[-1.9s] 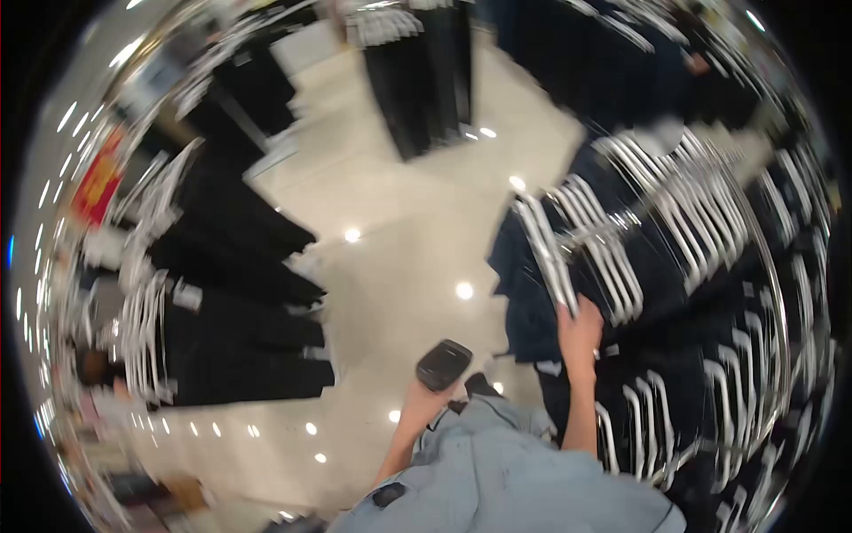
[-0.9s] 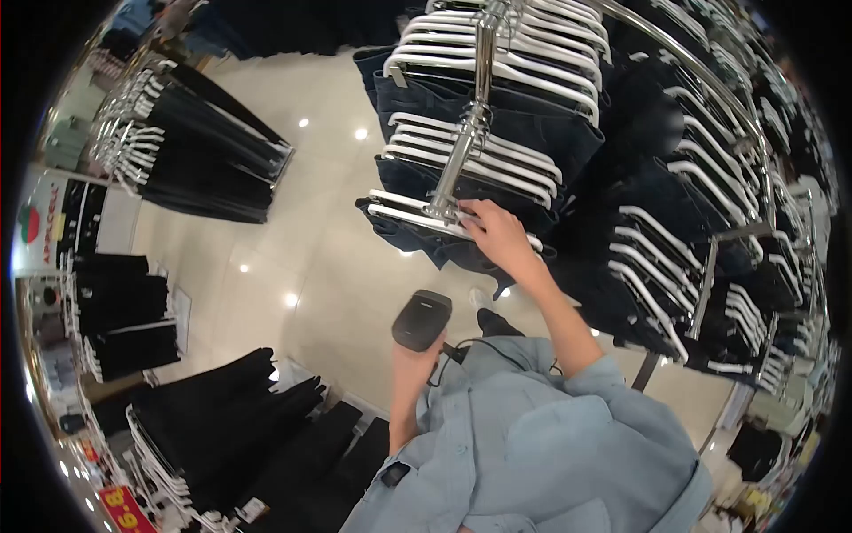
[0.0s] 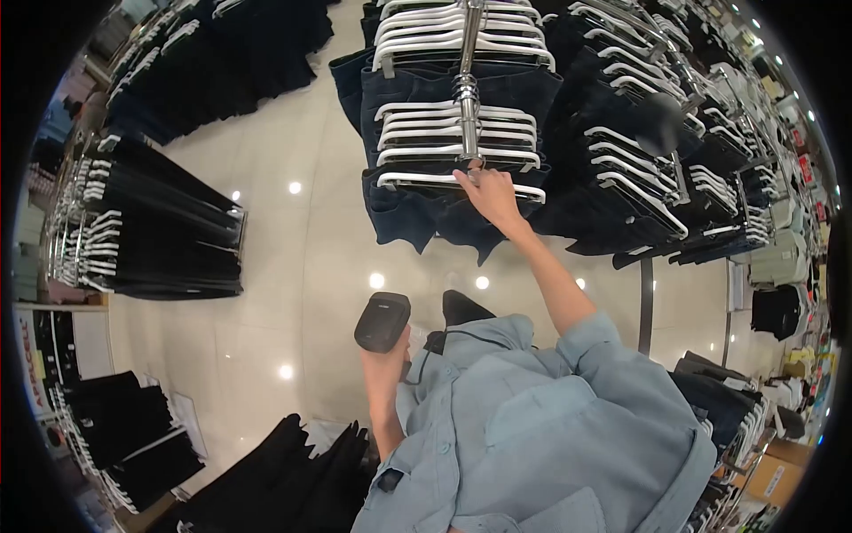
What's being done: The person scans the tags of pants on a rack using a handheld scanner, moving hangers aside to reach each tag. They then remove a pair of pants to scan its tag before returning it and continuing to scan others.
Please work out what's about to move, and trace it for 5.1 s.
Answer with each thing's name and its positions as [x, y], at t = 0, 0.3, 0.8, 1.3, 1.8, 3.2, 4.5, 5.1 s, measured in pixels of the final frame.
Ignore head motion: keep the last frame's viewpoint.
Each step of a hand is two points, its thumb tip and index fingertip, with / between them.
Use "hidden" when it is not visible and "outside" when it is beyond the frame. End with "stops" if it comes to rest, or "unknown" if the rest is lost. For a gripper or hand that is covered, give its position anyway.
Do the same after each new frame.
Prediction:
black handheld barcode scanner: [382, 322] [369, 312] [376, 236] [452, 237] [432, 283] [386, 283] [386, 310] [371, 289]
navy jeans with black patch on white hanger: [450, 213] [462, 217] [537, 234] [574, 236] [536, 273] [485, 267] [478, 280] [466, 258]
left hand: [406, 328]/[402, 331] [392, 318]/[388, 318] [399, 247]/[394, 247] [459, 257]/[458, 244] [427, 306]/[433, 290] [381, 312]/[394, 277] [384, 334]/[391, 317] [368, 319]/[376, 295]
right hand: [456, 181]/[469, 183] [485, 179]/[495, 193] [644, 172]/[621, 194] [656, 186]/[635, 199] [635, 218]/[605, 237] [609, 208]/[590, 206] [598, 196]/[567, 225] [580, 185]/[548, 201]

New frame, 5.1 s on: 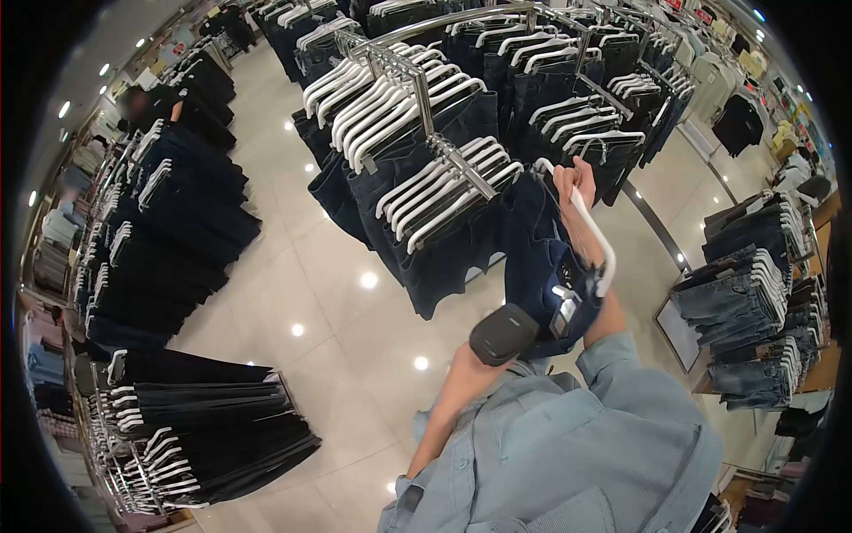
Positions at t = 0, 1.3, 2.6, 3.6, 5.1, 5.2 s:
black handheld barcode scanner: [503, 334] [400, 328] [408, 318] [406, 343] [401, 318] [402, 311]
navy jeans with black patch on white hanger: [543, 266] [466, 251] [460, 237] [454, 250] [460, 247] [460, 243]
left hand: [518, 358]/[510, 336] [423, 333]/[419, 333] [432, 324]/[428, 325] [430, 347]/[427, 351] [425, 324]/[421, 326] [427, 317]/[423, 318]
right hand: [581, 161]/[570, 186] [475, 211]/[485, 214] [467, 186]/[466, 180] [462, 192]/[467, 177] [474, 202]/[478, 201] [474, 205]/[476, 201]

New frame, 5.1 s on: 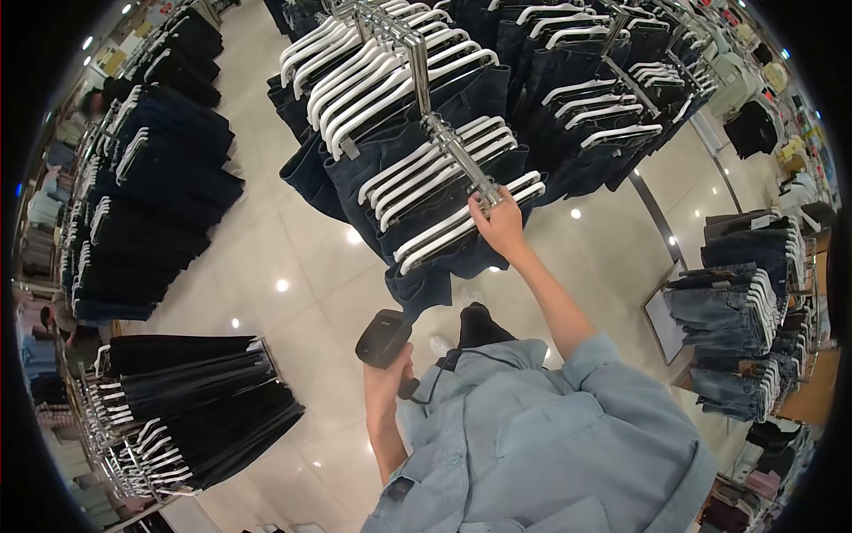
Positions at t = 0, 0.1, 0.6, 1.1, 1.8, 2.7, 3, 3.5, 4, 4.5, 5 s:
black handheld barcode scanner: [383, 338] [385, 330] [407, 284] [408, 265] [411, 265] [371, 309] [366, 333] [368, 358] [361, 388] [368, 374] [377, 364]
navy jeans with black patch on white hanger: [453, 253] [453, 251] [464, 244] [481, 267] [475, 274] [468, 268] [464, 266] [467, 245] [457, 256] [451, 251] [441, 252]
dark denim jeans on white hanger: [453, 227] [453, 225] [461, 224] [472, 235] [470, 237] [456, 246] [446, 248] [451, 223] [447, 222] stops
left hand: [409, 346]/[405, 347] [411, 339]/[407, 339] [433, 293]/[429, 295] [437, 268]/[431, 265] [439, 268]/[435, 267] [398, 303]/[397, 306] [391, 326]/[388, 330] [393, 357]/[390, 360] [387, 389]/[385, 393] [396, 381]/[391, 382] [405, 372]/[402, 371]
right hand: [474, 203]/[478, 200] [473, 205]/[476, 200] [496, 211]/[494, 176] [489, 218]/[494, 189] [486, 211]/[492, 191] [498, 215]/[492, 191] [492, 217]/[489, 202] [490, 208]/[492, 202] [486, 206]/[495, 201] [489, 207]/[499, 199] [488, 210]/[489, 206]

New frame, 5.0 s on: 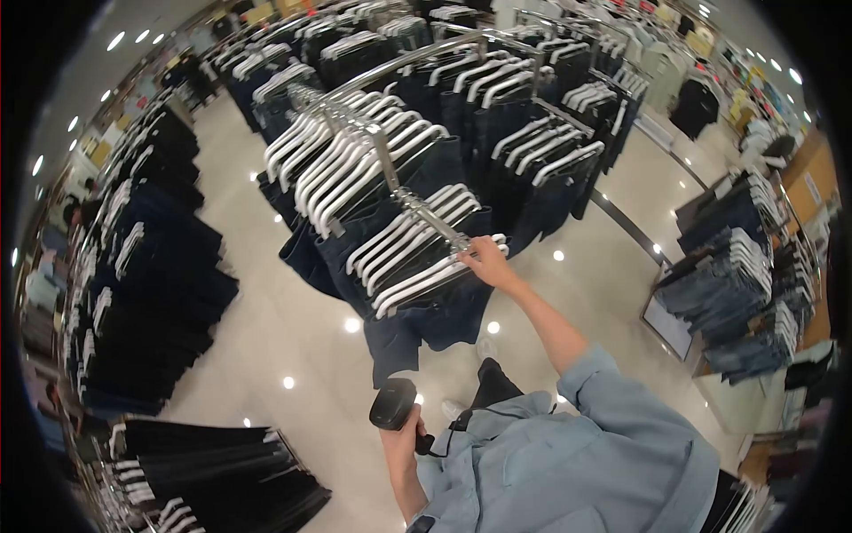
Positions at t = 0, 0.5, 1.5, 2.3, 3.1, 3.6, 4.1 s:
black handheld barcode scanner: [393, 404] [403, 381] [429, 357] [522, 287] [591, 217] [557, 172] [543, 156]
navy jeans with black patch on white hanger: [433, 309] [442, 308] [442, 308] [467, 284] stops
dark denim jeans on white hanger: [429, 277] [434, 276] [433, 276] [457, 249] stops
dark denim jeans on white hanger: [562, 191] [562, 191] [562, 191] [562, 191] [562, 191] [572, 166] [563, 164]
left hand: [419, 407]/[416, 407] [429, 383]/[425, 384] [455, 358]/[451, 363] [542, 290]/[537, 294] [606, 225]/[603, 231] [573, 178]/[571, 182] [559, 160]/[558, 164]
right hand: [462, 257]/[463, 254] [462, 258]/[471, 253] [468, 257]/[475, 248] [532, 222]/[539, 214] [618, 267]/[618, 266] [600, 124]/[606, 118] [575, 123]/[583, 115]

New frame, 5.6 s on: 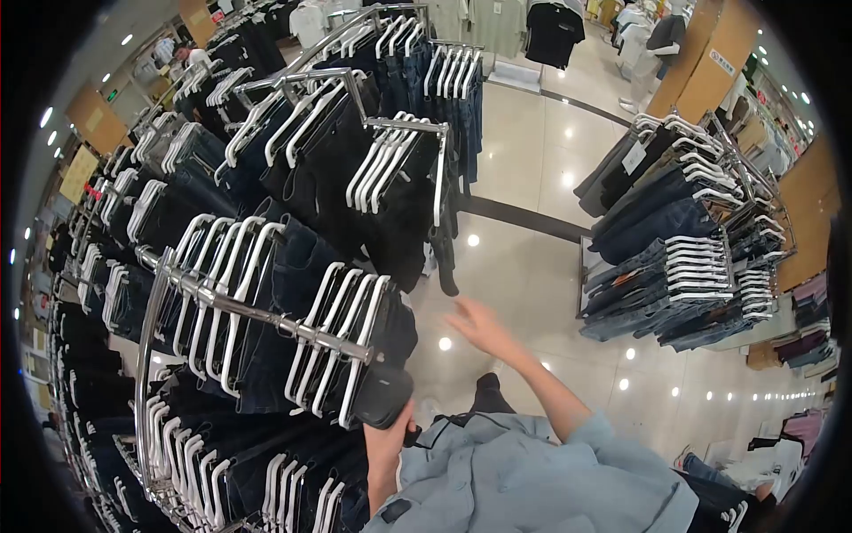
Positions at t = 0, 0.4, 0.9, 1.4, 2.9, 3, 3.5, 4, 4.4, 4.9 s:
black handheld barcode scanner: [381, 396] [475, 311] [509, 267] [490, 225] [403, 211] [402, 210] [405, 196] [414, 192] [443, 179] [494, 148]
charcoal jeans on white hanger: [445, 213] [445, 213] [445, 213] [445, 213] [417, 189] [415, 189] [420, 195] [428, 195] [435, 178] [435, 178]
left hand: [411, 402]/[408, 401] [496, 323]/[495, 326] [527, 281]/[525, 289] [509, 231]/[508, 237] [426, 208]/[423, 209] [425, 206]/[422, 208] [428, 194]/[425, 194] [436, 194]/[433, 194] [462, 186]/[458, 186] [509, 158]/[505, 158]
right hand: [448, 318]/[455, 299] [553, 362]/[557, 362] [582, 315]/[582, 313] [584, 265]/[585, 264] [402, 119]/[409, 123] [412, 109]/[410, 120] [394, 126]/[408, 129] [404, 127]/[413, 124] [466, 138]/[464, 143] [550, 205]/[550, 214]

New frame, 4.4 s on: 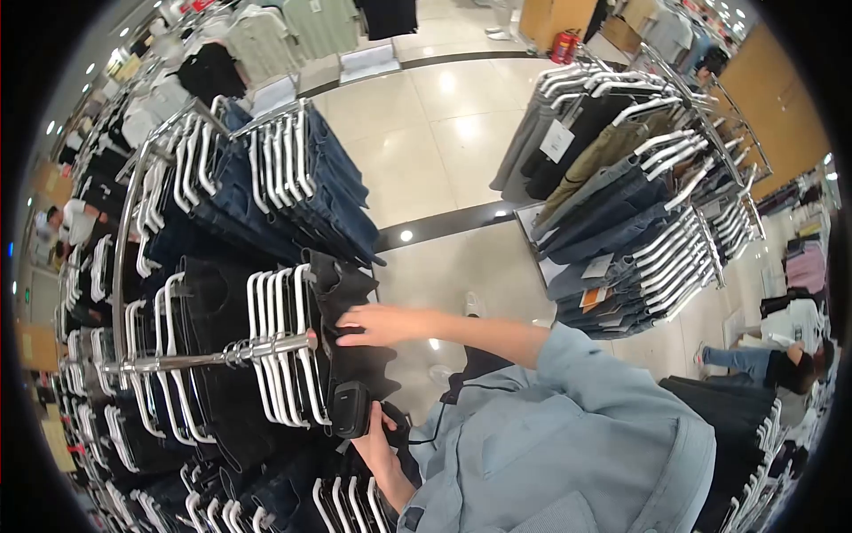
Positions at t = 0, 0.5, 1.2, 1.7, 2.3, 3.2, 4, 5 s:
black handheld barcode scanner: [351, 409] [384, 334] [440, 238] [510, 186] [528, 164] [475, 147] [492, 158] [516, 257]
blue jeans with tan patch on white hanger: [626, 237] [626, 237] [638, 229] [643, 247] [639, 239] [627, 297] [614, 395] [614, 383]
left hand: [377, 404]/[372, 402] [411, 334]/[406, 335] [462, 252]/[456, 250] [526, 202]/[521, 205] [542, 184]/[538, 182] [491, 165]/[484, 170] [503, 180]/[496, 185] [512, 287]/[512, 281]
right hand: [343, 346]/[343, 328] [484, 309]/[487, 309] [679, 190]/[702, 188] [692, 220]/[697, 222] [700, 179]/[706, 183] [712, 229]/[707, 226] [809, 385]/[787, 391] [764, 341]/[738, 349]

